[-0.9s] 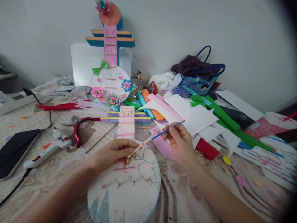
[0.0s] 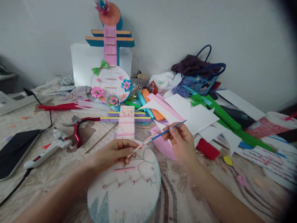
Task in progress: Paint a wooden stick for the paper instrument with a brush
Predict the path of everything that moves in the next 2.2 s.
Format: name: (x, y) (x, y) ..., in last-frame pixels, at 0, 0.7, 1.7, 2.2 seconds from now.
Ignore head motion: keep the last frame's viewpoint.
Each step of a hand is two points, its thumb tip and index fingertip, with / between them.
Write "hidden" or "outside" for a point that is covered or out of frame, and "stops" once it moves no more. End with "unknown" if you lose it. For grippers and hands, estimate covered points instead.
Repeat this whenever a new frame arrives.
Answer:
blue paintbrush: (165, 132) (174, 126) (180, 124) (176, 127)
right hand: (171, 128)/(171, 128) (179, 123)/(179, 122) (184, 122)/(184, 121) (181, 124)/(182, 124)

